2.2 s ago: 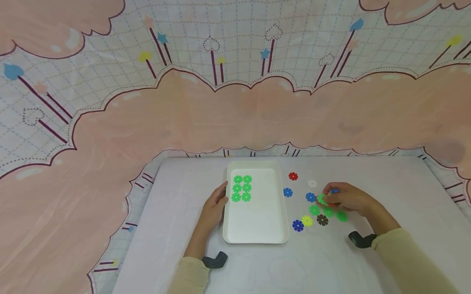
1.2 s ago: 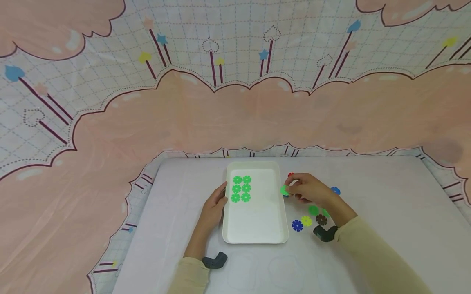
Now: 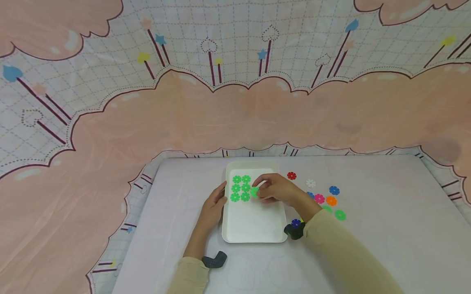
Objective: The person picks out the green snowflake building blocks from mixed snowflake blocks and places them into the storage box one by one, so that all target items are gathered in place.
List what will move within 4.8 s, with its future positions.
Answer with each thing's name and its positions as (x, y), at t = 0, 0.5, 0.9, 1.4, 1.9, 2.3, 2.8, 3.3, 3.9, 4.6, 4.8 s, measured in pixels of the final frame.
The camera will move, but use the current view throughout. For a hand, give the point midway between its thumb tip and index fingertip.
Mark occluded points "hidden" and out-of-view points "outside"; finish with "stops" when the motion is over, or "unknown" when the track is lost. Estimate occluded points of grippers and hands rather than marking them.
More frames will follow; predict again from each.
green snowflake block: (255, 192) (246, 196) (239, 201) (235, 207) stops
right hand: (250, 191) (241, 196) (234, 202) (233, 205) stops

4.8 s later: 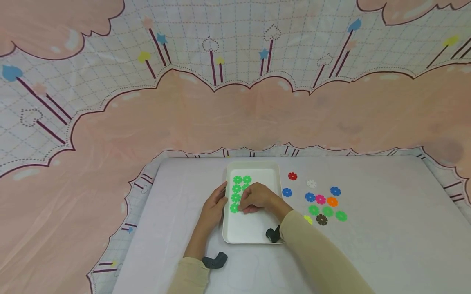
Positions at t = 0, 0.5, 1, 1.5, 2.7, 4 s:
right hand: (235, 206) (238, 200) (245, 191) (265, 188) (315, 196) (335, 212)

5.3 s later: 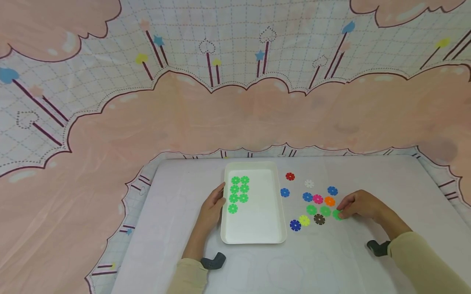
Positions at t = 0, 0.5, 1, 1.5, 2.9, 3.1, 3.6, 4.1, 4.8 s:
green snowflake block: (338, 215) (337, 214) (337, 215) (339, 215) (317, 206) (310, 205) (297, 202) (280, 199) (260, 201)
right hand: (333, 213) (333, 214) (332, 214) (333, 215) (310, 203) (305, 201) (292, 199) (275, 196) (256, 197)

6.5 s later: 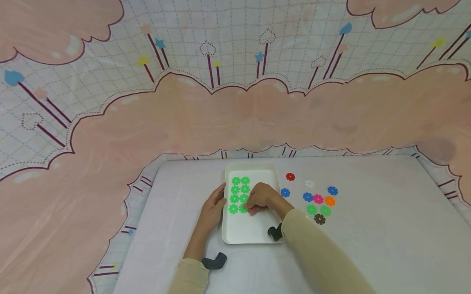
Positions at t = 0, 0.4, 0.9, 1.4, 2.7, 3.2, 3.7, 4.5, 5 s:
right hand: (242, 206) (242, 206) (243, 206) (243, 206) (253, 195) (273, 184) (300, 192) (319, 207) (321, 212)

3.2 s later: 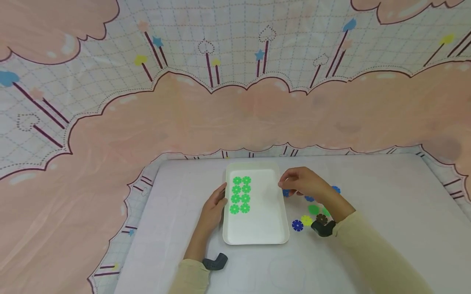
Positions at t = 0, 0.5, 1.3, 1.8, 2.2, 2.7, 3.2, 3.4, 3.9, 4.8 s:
right hand: (274, 185) (302, 192) (321, 207) (323, 212) (323, 214) (323, 214) (324, 214) (324, 214) (325, 214) (314, 206)

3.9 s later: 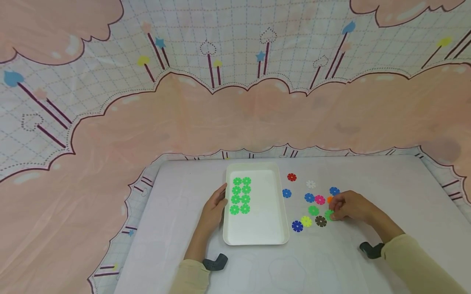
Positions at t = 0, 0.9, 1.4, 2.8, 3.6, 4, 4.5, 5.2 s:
green snowflake block: (330, 215) (319, 208) (310, 203) (278, 195) (260, 202) (251, 203) (243, 205) (237, 215)
right hand: (325, 214) (314, 206) (305, 202) (275, 193) (255, 200) (246, 201) (238, 201) (234, 211)

